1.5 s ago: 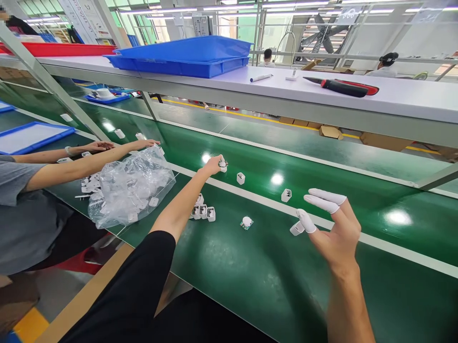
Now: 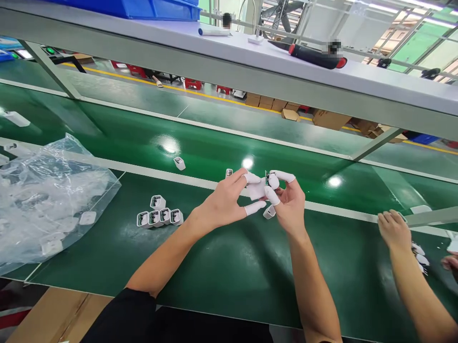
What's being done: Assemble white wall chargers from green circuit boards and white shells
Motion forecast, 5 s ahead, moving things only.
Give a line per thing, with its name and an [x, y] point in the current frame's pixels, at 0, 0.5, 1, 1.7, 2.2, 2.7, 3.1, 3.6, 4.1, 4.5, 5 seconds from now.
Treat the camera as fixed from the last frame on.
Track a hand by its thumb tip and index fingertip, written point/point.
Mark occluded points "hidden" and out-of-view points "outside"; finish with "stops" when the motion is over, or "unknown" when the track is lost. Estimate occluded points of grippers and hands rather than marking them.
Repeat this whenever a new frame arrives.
white charger shell: [255, 190] [262, 196] [263, 200] [263, 200] [266, 201] [267, 202] [270, 204] [278, 214] hidden [263, 183] [250, 179]
green circuit board: [273, 180] [307, 194] [284, 208] [275, 208] [273, 207] [265, 194] hidden hidden hidden hidden hidden
white charger shell: [322, 198] [322, 198] [322, 198] [322, 198] [322, 198] [322, 198] [322, 198] [212, 167] [228, 172] [234, 163] [223, 157]
left hand: [261, 198]/[261, 184] [255, 206]/[265, 188] [257, 209]/[271, 190] [259, 208]/[273, 188] [258, 209]/[274, 190] [259, 213]/[264, 186] [257, 203]/[262, 181] [211, 174]/[210, 170] [220, 175]/[223, 175] [223, 172]/[229, 168] [219, 167]/[222, 162]
right hand: [260, 191]/[270, 176] [294, 199]/[296, 178] [272, 220]/[288, 196] [267, 221]/[281, 198] [265, 217]/[275, 195] [258, 213]/[271, 189] [266, 206]/[269, 190] [261, 215]/[275, 188] [277, 218]/[272, 187] [258, 187]/[262, 176] [257, 181]/[255, 178]

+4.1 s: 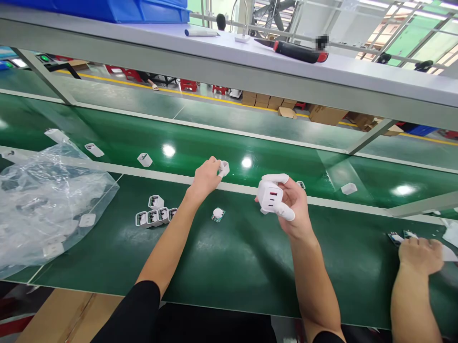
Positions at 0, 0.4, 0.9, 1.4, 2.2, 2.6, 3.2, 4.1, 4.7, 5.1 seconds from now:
white charger shell: [270, 197] [256, 177] [244, 175] [218, 176] stops
white charger shell: [224, 169] [227, 159] [219, 153] [217, 155] [233, 168] [226, 181] [239, 181] stops
green circuit board: [218, 214] [218, 214] [218, 214] [213, 213] [251, 177] [254, 181] [243, 183] [236, 184] stops
left hand: [217, 173]/[219, 173] [219, 169]/[224, 165] [214, 164]/[216, 159] [225, 161]/[217, 162] [240, 180]/[236, 155] [250, 186]/[228, 172] [246, 185]/[250, 172] [242, 185]/[252, 173] [242, 186]/[251, 173] [242, 185]/[248, 174]
right hand: [268, 207]/[265, 180] [254, 183]/[258, 172] [254, 177]/[252, 175] [209, 215]/[223, 207] [245, 176]/[243, 170] [257, 197]/[265, 171] [244, 203]/[263, 179] [240, 205]/[256, 183] stops

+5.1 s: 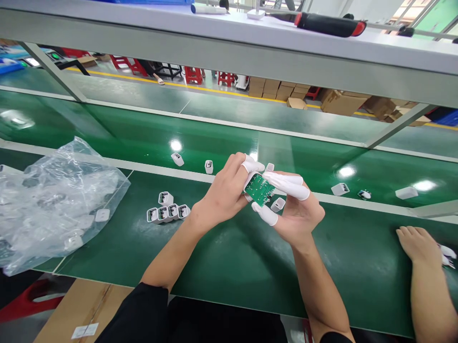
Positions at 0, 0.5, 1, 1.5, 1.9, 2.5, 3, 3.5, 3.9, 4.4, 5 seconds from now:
white charger shell: [251, 182] [256, 184] [254, 189] [262, 192] [260, 191] [259, 179] [264, 180] [238, 170] [219, 156] [224, 164] [224, 164]
white charger shell: [269, 169] [269, 169] [269, 169] [269, 169] [269, 169] [269, 169] [269, 169] [269, 169] [269, 169] [191, 152] [262, 201]
green circuit board: [364, 193] [364, 193] [364, 193] [364, 193] [364, 193] [364, 193] [364, 193] [364, 193] [364, 193] [364, 193] [272, 179]
left hand: [255, 184]/[261, 173] [260, 187]/[265, 176] [274, 199]/[272, 180] [260, 209]/[266, 175] [259, 214]/[259, 176] [255, 188]/[245, 172] [265, 176]/[254, 175] [248, 168]/[239, 166] [228, 158]/[223, 157] [191, 142]/[185, 141] [253, 200]/[251, 190]
right hand: [253, 205]/[274, 182] [251, 199]/[268, 175] [261, 195]/[261, 170] [271, 192]/[267, 176] [265, 200]/[262, 176] [265, 193]/[272, 158] [265, 185]/[269, 164] [269, 189]/[280, 157] [276, 185]/[284, 160] [300, 176]/[307, 156] [270, 185]/[263, 178]

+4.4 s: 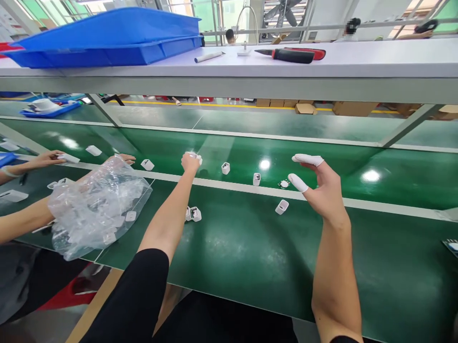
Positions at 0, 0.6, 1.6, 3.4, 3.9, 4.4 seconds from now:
white charger shell: [198, 160] [260, 199] [238, 180] [242, 192] stops
green circuit board: [284, 184] [273, 182] [280, 176] [267, 206] hidden hidden
left hand: [201, 153]/[196, 152] [258, 203]/[255, 194] [261, 203]/[244, 186] [254, 209]/[255, 183] [254, 210]/[254, 184] [255, 215]/[256, 185]
right hand: [290, 176]/[295, 157] [275, 189]/[268, 183] [289, 173]/[276, 167] [346, 212]/[351, 196] unknown

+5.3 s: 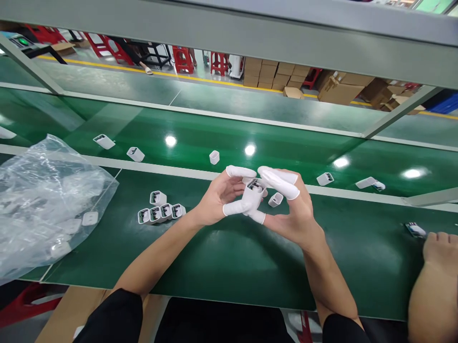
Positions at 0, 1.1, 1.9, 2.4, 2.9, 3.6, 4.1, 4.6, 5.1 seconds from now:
white charger shell: [253, 195] [223, 188] [198, 158] stops
white charger shell: [214, 157] [214, 157] [214, 157] [155, 155] [231, 200] [253, 184] [250, 192] [249, 191] [244, 176]
white charger shell: [276, 199] [276, 199] [276, 199] [276, 199] [275, 200] [259, 194] stops
white charger shell: [366, 183] [366, 183] [366, 183] [366, 183] [366, 183] [287, 171] [273, 179] [268, 192] [267, 195]
green circuit board: [379, 186] [379, 186] [379, 186] [379, 186] [379, 186] [379, 186] [379, 186] [379, 186] [282, 170]
left hand: [252, 205]/[253, 176] [237, 171]/[237, 174] [227, 156]/[223, 149] [176, 146]/[169, 144] [244, 163]/[235, 158] [256, 196]/[256, 188] [263, 203]/[260, 191] [251, 202]/[252, 189] [246, 187]/[245, 175]
right hand: [251, 206]/[264, 176] [271, 199]/[296, 171] [273, 202]/[286, 184] [292, 180]/[305, 163] [276, 200]/[279, 192] [280, 176]/[281, 172] [272, 185]/[269, 173] [269, 197]/[267, 182] [276, 171]/[282, 168]

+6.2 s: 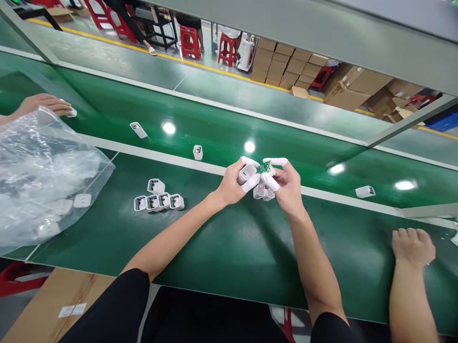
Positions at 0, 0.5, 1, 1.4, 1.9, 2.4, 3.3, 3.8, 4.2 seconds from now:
white charger shell: [248, 174] [254, 174] [248, 187] [247, 187] [248, 186] [250, 187] [278, 174] [273, 176] [271, 182]
green circuit board: [266, 170] [299, 183] [269, 200] [266, 200] [265, 200] [262, 196] hidden hidden hidden
left hand: [260, 177]/[257, 169] [247, 170]/[262, 173] [245, 187]/[260, 181] [245, 187]/[261, 182] [247, 188]/[261, 181] [249, 188]/[261, 183] [270, 193]/[270, 165] [273, 187]/[262, 174] [272, 191]/[262, 174]
right hand: [260, 175]/[265, 163] [291, 192]/[307, 167] [262, 217]/[282, 191] [260, 217]/[279, 191] [260, 216]/[276, 191] [257, 209]/[269, 185] [289, 189]/[279, 161] [283, 169]/[265, 167] [276, 171]/[265, 169]

